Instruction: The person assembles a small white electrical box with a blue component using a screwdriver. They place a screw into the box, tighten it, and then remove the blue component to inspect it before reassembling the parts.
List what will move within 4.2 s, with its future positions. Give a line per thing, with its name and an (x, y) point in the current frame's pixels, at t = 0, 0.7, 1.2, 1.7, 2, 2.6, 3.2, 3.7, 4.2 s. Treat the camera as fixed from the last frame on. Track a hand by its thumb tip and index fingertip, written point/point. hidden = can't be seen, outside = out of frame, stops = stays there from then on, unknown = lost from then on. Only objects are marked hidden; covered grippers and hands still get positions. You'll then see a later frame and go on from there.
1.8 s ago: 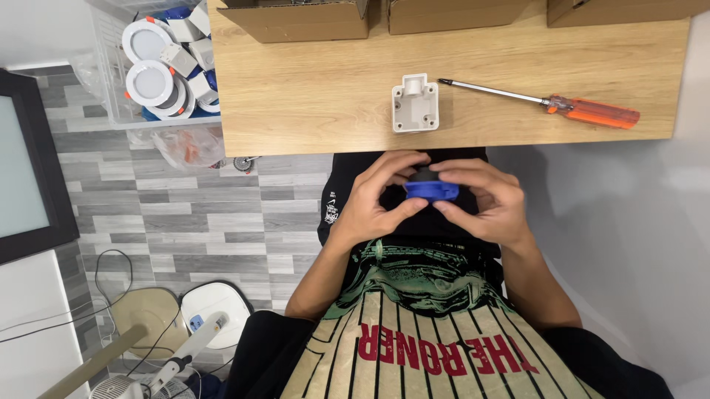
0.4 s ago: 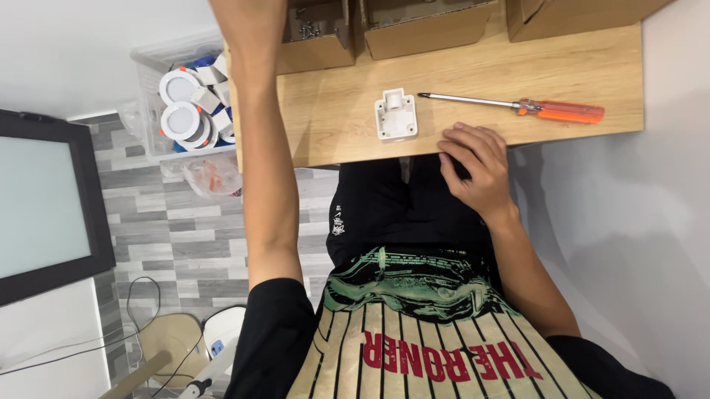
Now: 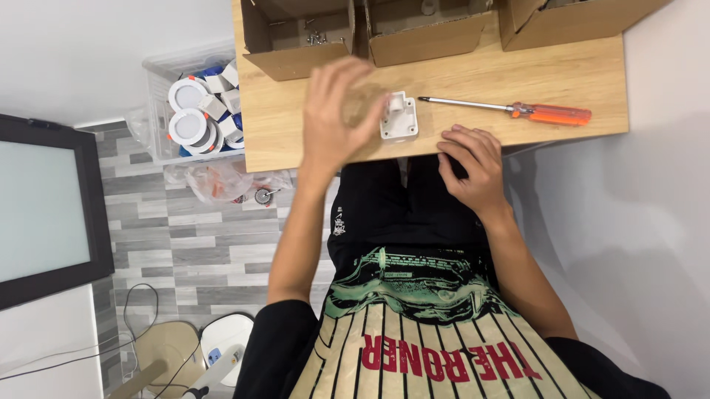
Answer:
empty white plastic housing: (399, 117) (413, 132) (420, 130) (417, 106) (413, 103) (394, 106) (410, 114) (406, 111) (406, 100)
left hand: (388, 94)/(370, 65) (422, 161)/(404, 103) (431, 155)/(415, 117) (417, 128)/(405, 75) (403, 117)/(398, 69) (389, 121)/(388, 77) (384, 111)/(386, 72) (384, 113)/(386, 80) (395, 116)/(381, 74)
right hand: (442, 150)/(438, 147) (447, 150)/(445, 128) (439, 130)/(429, 98) (406, 132)/(436, 66) (401, 126)/(424, 68) (403, 130)/(414, 67) (392, 136)/(418, 73) (396, 118)/(409, 81) (414, 121)/(418, 67)

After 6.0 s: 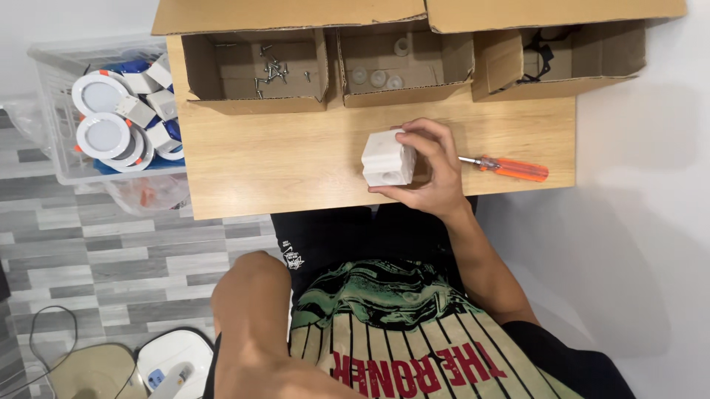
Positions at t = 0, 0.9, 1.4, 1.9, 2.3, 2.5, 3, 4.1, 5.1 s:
white box with blue cover: hidden hidden hidden hidden hidden hidden (163, 102) (175, 97) (364, 158)

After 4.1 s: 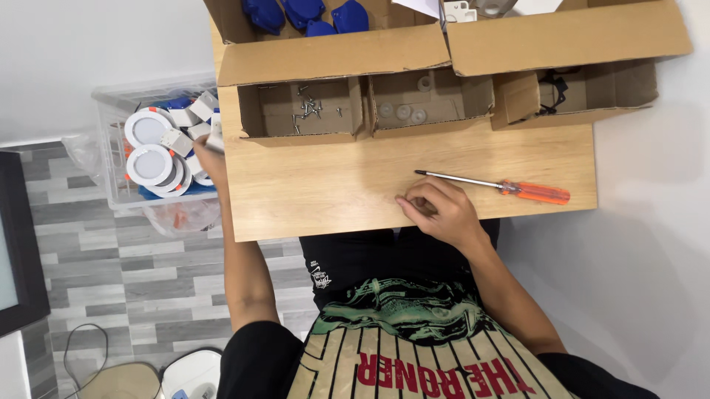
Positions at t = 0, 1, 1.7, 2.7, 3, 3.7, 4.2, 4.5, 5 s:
white box with blue cover: (216, 133) (395, 189) (408, 193) stops
small white round cap: hidden (392, 181) hidden (399, 181) (400, 182) (398, 185) (398, 184) (399, 183) (397, 153)
left hand: (235, 140)/(206, 135) (421, 206)/(388, 168) (401, 186)/(416, 171) (410, 196)/(402, 177) (410, 196)/(404, 168) (408, 200)/(396, 185) (408, 200)/(381, 188) (404, 191)/(386, 187) (401, 160)/(401, 145)
right hand: (402, 199)/(408, 203) (396, 224)/(412, 174) (402, 207)/(413, 170) stops

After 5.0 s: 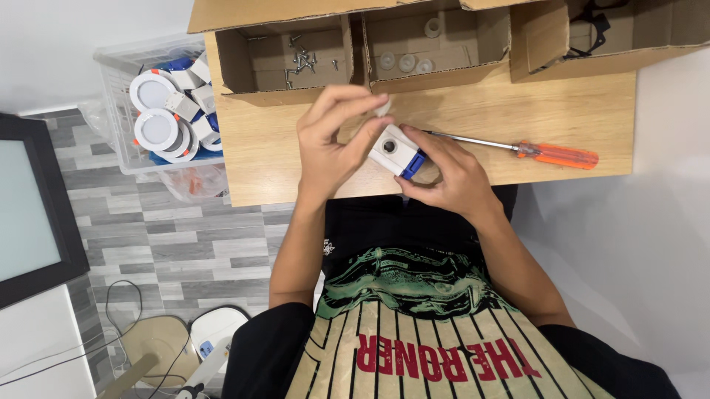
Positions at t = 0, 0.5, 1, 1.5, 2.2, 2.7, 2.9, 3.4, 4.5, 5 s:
orange-handled screwdriver: (516, 147) (516, 147) (516, 147) (516, 147) (522, 174) (506, 173) (505, 174) (499, 174) stops
white box with blue cover: (397, 152) (396, 153) (403, 153) (400, 161) (384, 148) stops
small white round cap: (383, 106) (389, 61) hidden hidden hidden hidden hidden hidden hidden hidden
left hand: (389, 116)/(386, 96) (401, 79)/(391, 70) (392, 124)/(396, 122) (421, 184)/(421, 156) (414, 165)/(401, 135) stops
right hand: (397, 175)/(406, 129) (396, 173)/(408, 128) (405, 184)/(421, 132) (524, 164)/(549, 140) (564, 183)/(577, 171) (549, 181)/(561, 169) (554, 175)/(558, 168) (540, 172)/(543, 169) (536, 174)/(545, 165) (543, 169)/(536, 164)

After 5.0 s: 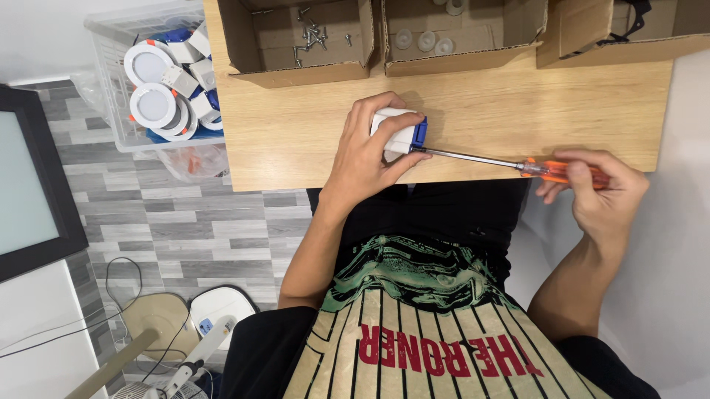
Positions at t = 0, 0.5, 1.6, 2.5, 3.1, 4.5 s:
left hand: (431, 153)/(419, 115) (430, 153)/(418, 116) (429, 151)/(418, 116) (426, 150)/(418, 115) (408, 153)/(417, 116) (409, 154)/(418, 117)
right hand: (567, 161)/(559, 154) (554, 192)/(570, 156) (556, 178)/(575, 164) (572, 160)/(565, 151) (558, 190)/(578, 155) (575, 167)/(566, 161)

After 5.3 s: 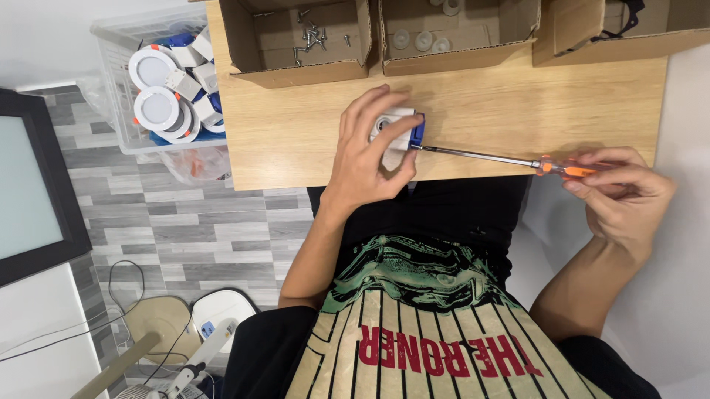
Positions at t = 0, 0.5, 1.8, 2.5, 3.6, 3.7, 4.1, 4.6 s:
orange-handled screwdriver: (535, 164) (551, 168) (565, 165) (538, 164) (520, 176) stops
white box with blue cover: (398, 129) (401, 124) (400, 129) (394, 148) stops
left hand: (417, 151)/(419, 121) (424, 155)/(429, 150) (430, 153)/(409, 103) (421, 164)/(408, 143) (424, 169)/(414, 142) stops
right hand: (565, 186)/(588, 179) (581, 191)/(610, 188) (626, 172)/(628, 163) (595, 171)/(601, 161) (561, 182)/(559, 169) (557, 185)/(558, 169) (545, 191)/(561, 180) (556, 181)/(561, 173)

